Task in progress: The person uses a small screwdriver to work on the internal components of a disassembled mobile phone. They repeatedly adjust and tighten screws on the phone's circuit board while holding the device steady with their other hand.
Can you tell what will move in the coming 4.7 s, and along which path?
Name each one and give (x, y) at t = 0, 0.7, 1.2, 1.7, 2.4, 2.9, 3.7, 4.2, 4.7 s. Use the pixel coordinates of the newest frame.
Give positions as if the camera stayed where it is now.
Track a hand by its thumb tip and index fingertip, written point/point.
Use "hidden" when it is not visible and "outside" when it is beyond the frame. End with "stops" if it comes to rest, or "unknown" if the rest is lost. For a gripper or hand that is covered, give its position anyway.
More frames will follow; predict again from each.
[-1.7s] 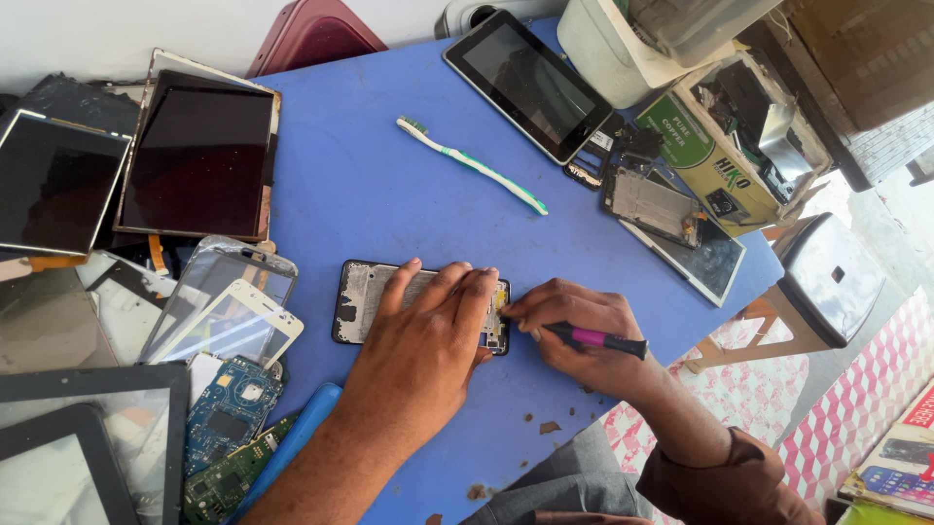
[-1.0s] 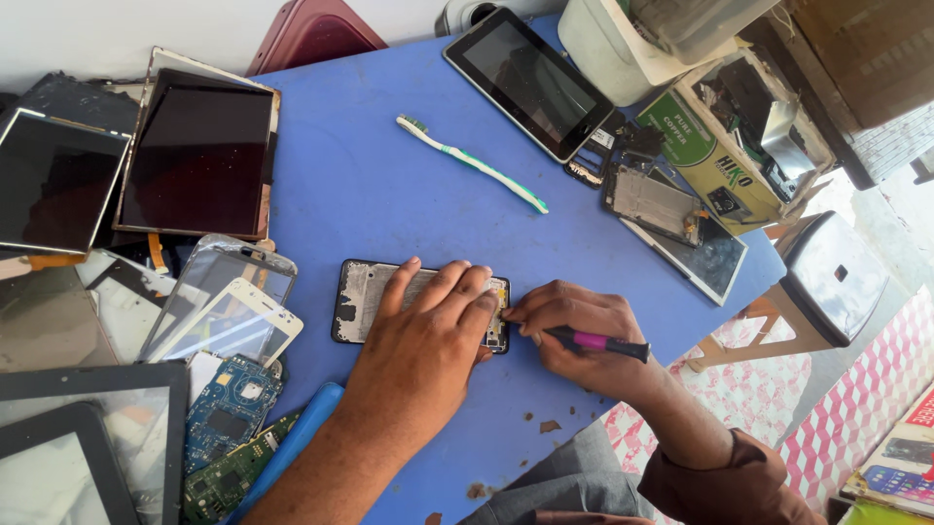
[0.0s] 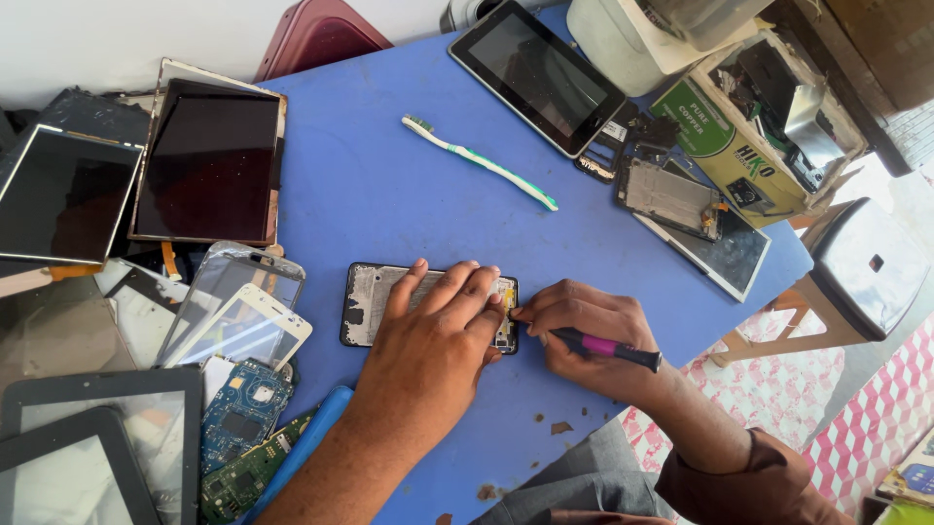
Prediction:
left hand: (495, 350)/(498, 307) (493, 354)/(497, 308) (494, 351)/(497, 306) (492, 347)/(494, 304) (492, 352)/(495, 309) (490, 353)/(495, 309) (491, 356)/(485, 274) (488, 351)/(490, 276) (491, 355)/(492, 278)

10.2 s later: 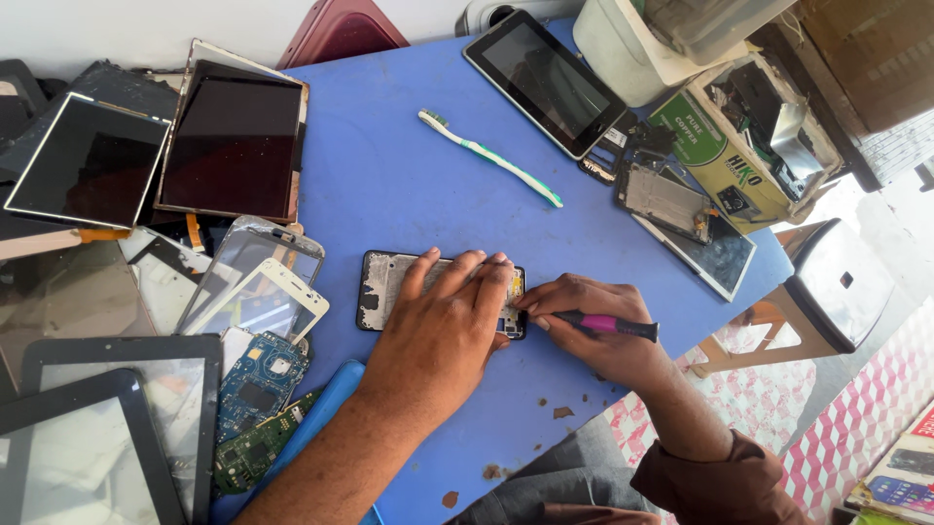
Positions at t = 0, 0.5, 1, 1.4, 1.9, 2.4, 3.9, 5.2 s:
left hand: (506, 335)/(501, 263) (508, 336)/(503, 265) (508, 335)/(504, 266) (507, 337)/(506, 269) (508, 341)/(508, 289) (509, 340)/(507, 290) (505, 337)/(505, 289) (494, 337)/(504, 264)

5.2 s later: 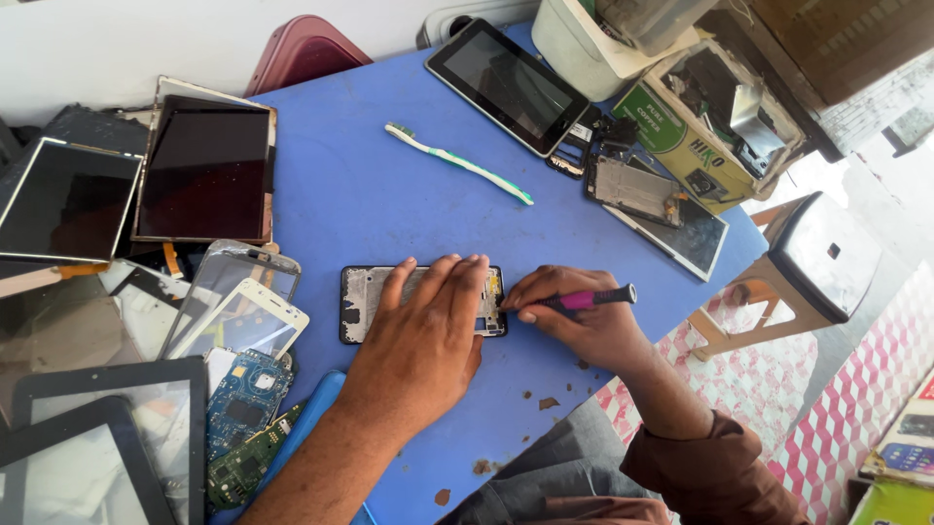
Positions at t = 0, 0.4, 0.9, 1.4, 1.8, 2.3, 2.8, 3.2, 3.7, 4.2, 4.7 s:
purple and black screwdriver: (576, 300) (571, 298) (575, 302) (576, 306) (573, 307) (575, 309) (572, 308) (574, 308) (573, 333) (565, 352) (574, 332)
disassembled phone with black rim: (407, 303) (407, 303) (409, 304) (410, 304) (410, 305) (410, 304) (409, 302) (410, 303) (414, 285) (415, 276) (415, 272)
left hand: (472, 337)/(475, 264) (471, 335)/(477, 265) (475, 339)/(476, 264) (477, 340)/(478, 267) (475, 337)/(477, 270) (473, 330)/(478, 270) (473, 329)/(480, 275) (472, 333)/(482, 273) (458, 356)/(491, 284) (451, 330)/(497, 277) (459, 315)/(492, 269)
right hand: (520, 315)/(522, 307) (517, 313)/(516, 306) (520, 321)/(522, 315) (520, 323)/(524, 315) (519, 324)/(521, 316) (522, 336)/(525, 323) (523, 338)/(522, 320) (524, 340)/(526, 326) (519, 367)/(513, 337) (499, 355)/(500, 336) (505, 347)/(508, 328)

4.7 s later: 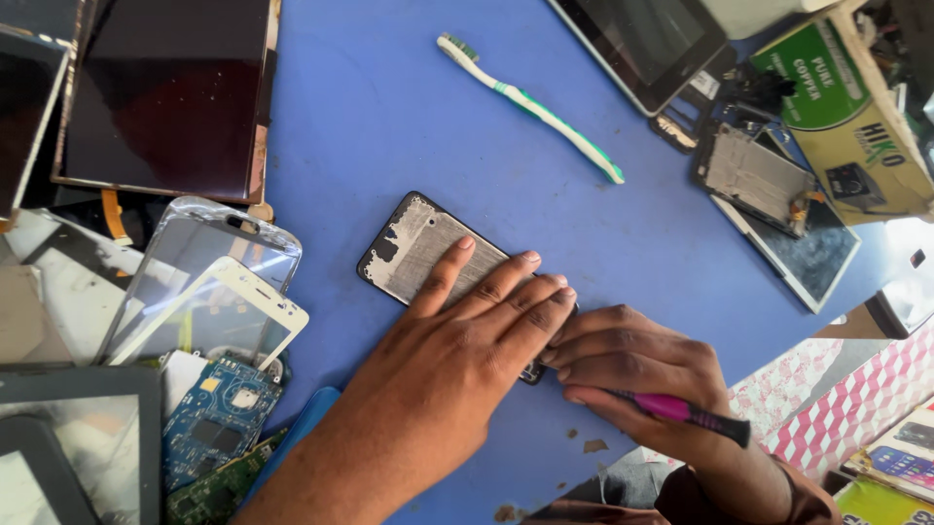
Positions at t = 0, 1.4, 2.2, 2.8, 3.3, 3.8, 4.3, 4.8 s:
purple and black screwdriver: (661, 405) (656, 403) (657, 429) (672, 399) (675, 386) (675, 387) (656, 382) (653, 352)
disassembled phone with black rim: (452, 277) (448, 271) (442, 300) (436, 330) (437, 332) (439, 327) (435, 329) (433, 337)
left hand: (505, 345)/(557, 292) (496, 346)/(553, 281) (502, 365)/(549, 302) (521, 411)/(553, 311) (521, 409)/(552, 314) (529, 402)/(549, 323) (527, 401)/(545, 322) (529, 372)/(544, 323)
right hand: (560, 397)/(568, 376) (548, 397)/(561, 365) (561, 412)/(570, 399) (581, 398)/(593, 376) (593, 376)/(597, 373) (589, 378)/(597, 370) (570, 384)/(579, 371) (576, 352)/(574, 340)

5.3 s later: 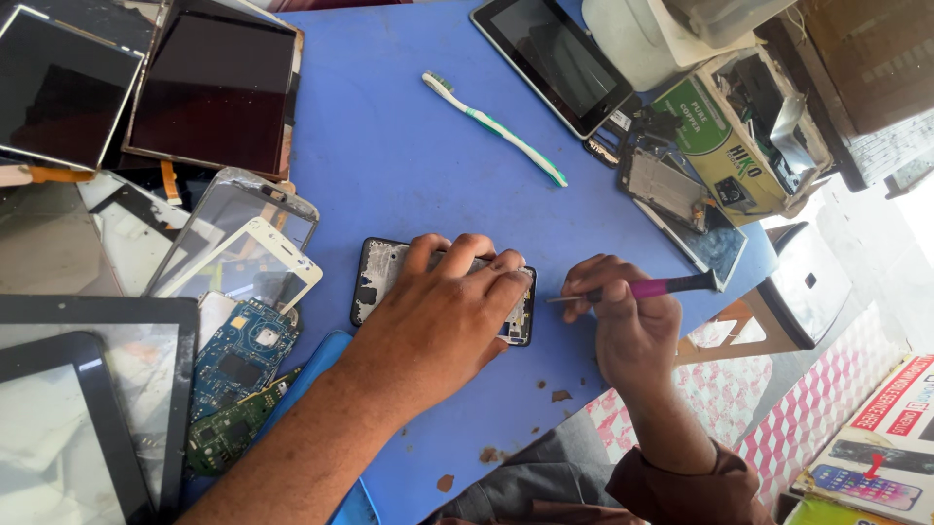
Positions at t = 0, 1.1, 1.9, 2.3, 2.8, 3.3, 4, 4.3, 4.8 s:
purple and black screwdriver: (642, 289) (614, 307) (610, 316) (611, 308) (594, 303) (588, 307) (573, 319) (573, 315) (592, 297)
disassembled phone with black rim: (430, 292) (436, 293) (438, 293) (439, 296) (424, 303) (406, 280) (405, 273) (402, 273) (433, 311)
left hand: (498, 342)/(516, 280) (508, 357)/(519, 280) (510, 356)/(523, 285) (515, 349)/(525, 283) (439, 346)/(456, 280) (398, 285)/(421, 262) (402, 288)/(421, 259) (404, 293)/(423, 259) (440, 344)/(446, 273)
right hand: (611, 282)/(575, 287) (573, 299)/(577, 291) (571, 313)/(572, 313) (572, 308)/(571, 307) (567, 311)/(566, 303) (565, 319)/(568, 311) (547, 329)/(549, 315) (550, 329)/(549, 316) (558, 309)/(552, 294)

